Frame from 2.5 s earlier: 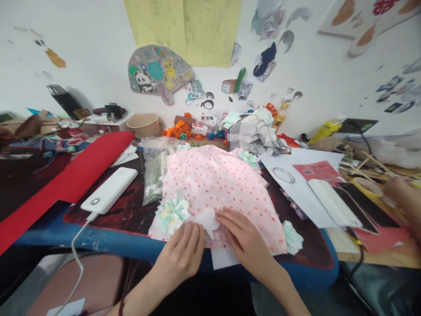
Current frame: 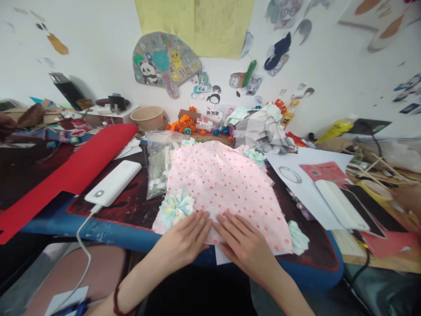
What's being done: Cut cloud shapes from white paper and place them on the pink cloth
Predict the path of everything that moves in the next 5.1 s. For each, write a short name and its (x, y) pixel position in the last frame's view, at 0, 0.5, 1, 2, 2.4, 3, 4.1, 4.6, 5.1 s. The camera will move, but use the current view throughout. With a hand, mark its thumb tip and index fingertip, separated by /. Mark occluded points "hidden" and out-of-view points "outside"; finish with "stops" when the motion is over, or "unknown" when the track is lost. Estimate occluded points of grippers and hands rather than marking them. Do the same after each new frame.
left hand: (209, 241)/(213, 221) (205, 235)/(212, 221) (206, 234)/(213, 221) (207, 227)/(214, 218) (205, 233)/(214, 222) (206, 244)/(214, 224) (203, 242)/(216, 227) (205, 237)/(216, 223) (214, 244)/(220, 229)
right hand: (222, 242)/(213, 223) (217, 244)/(214, 224) (222, 236)/(215, 225) (219, 260)/(212, 239) unknown

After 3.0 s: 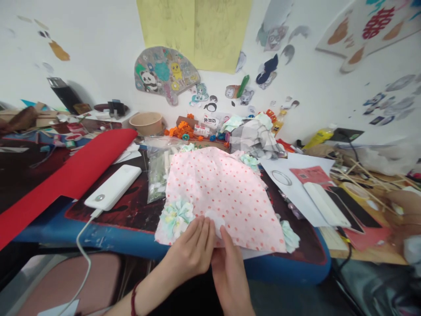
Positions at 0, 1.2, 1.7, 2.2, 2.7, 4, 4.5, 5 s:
thin white tape roll: (281, 177) (281, 177) (281, 177) (281, 177) (281, 177) (282, 174) (241, 169) (229, 156)
left hand: (209, 242)/(215, 224) (206, 241)/(217, 227) (207, 236)/(216, 223) (215, 243)/(220, 229) (204, 241)/(207, 219) (215, 230)/(218, 221) (236, 166)/(244, 158) (226, 151)/(225, 151)

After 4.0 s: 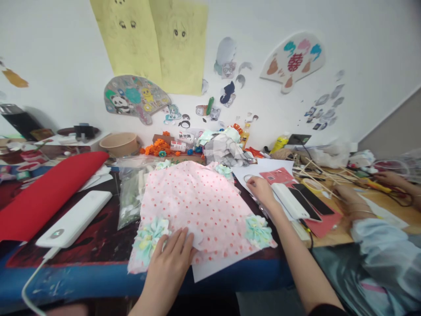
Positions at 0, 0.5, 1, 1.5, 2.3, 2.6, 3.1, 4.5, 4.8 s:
thin white tape roll: (251, 180) (208, 180) (199, 170) (200, 169) (197, 179) (199, 176) (202, 175) stops
left hand: (190, 246)/(193, 236) (204, 179)/(210, 170) (195, 165)/(196, 165) (206, 176)/(203, 176) (201, 174)/(197, 167) (197, 173)/(197, 173) (194, 178)/(197, 180) (194, 178)/(198, 179) (198, 179)/(199, 177)
right hand: (249, 183)/(248, 184) (214, 183)/(211, 183) (206, 165)/(200, 169) (206, 169)/(199, 167) (197, 183)/(199, 190) (198, 183)/(198, 189) (200, 184)/(198, 189) (203, 184)/(197, 188) (203, 185)/(200, 190)

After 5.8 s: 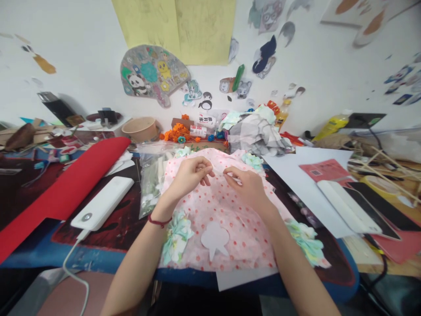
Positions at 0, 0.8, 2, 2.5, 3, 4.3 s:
thin white tape roll: (233, 177) (233, 179) (235, 179) (235, 179) (235, 180) (220, 180)
left hand: (214, 169)/(212, 172) (224, 176)/(220, 179) (220, 177)/(222, 179) (223, 178)/(223, 179) (219, 177)/(227, 180) (213, 154)/(212, 158)
right hand: (227, 175)/(224, 176) (227, 177)/(226, 178) (228, 177)/(227, 179) (228, 179)/(227, 181) (228, 179)/(225, 180) (236, 178)/(230, 162)

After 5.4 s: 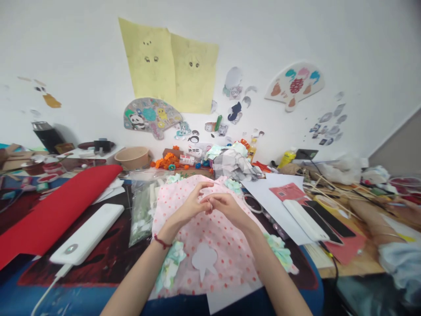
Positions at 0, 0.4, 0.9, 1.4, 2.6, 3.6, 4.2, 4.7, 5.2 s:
short strip of white tape: hidden (211, 196) (212, 190) (207, 194) (207, 257) (206, 257) hidden hidden hidden
right hand: (208, 200)/(203, 207) (214, 194)/(215, 197) (220, 191)/(218, 200) (214, 196)/(210, 193) (218, 259)/(213, 245) (221, 278)/(209, 265) stops

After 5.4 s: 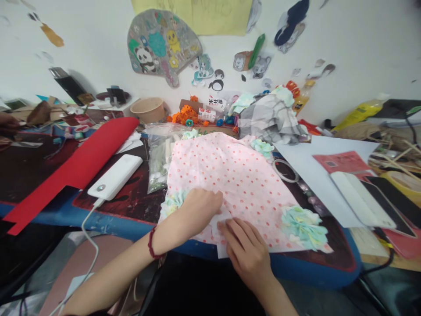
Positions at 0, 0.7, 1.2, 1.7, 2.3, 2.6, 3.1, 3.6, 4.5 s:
white paper cloud cutout: (220, 220) (221, 219) (219, 215) (223, 209) (229, 157) (218, 148) (220, 164) (221, 160) (226, 154)
left hand: (217, 207)/(214, 202) (212, 227)/(224, 217) (214, 206)/(217, 195) (220, 194)/(214, 197) (232, 148)/(226, 155) (215, 140)/(212, 149) (225, 153)/(218, 161) (222, 150)/(220, 156) (226, 157)/(223, 160)
right hand: (232, 238)/(221, 225) (232, 238)/(221, 225) (233, 238)/(220, 225) (236, 218)/(237, 198) (226, 153)/(231, 164) (225, 157)/(230, 167) (224, 159)/(229, 170) (226, 158)/(225, 163) (228, 159)/(228, 160)

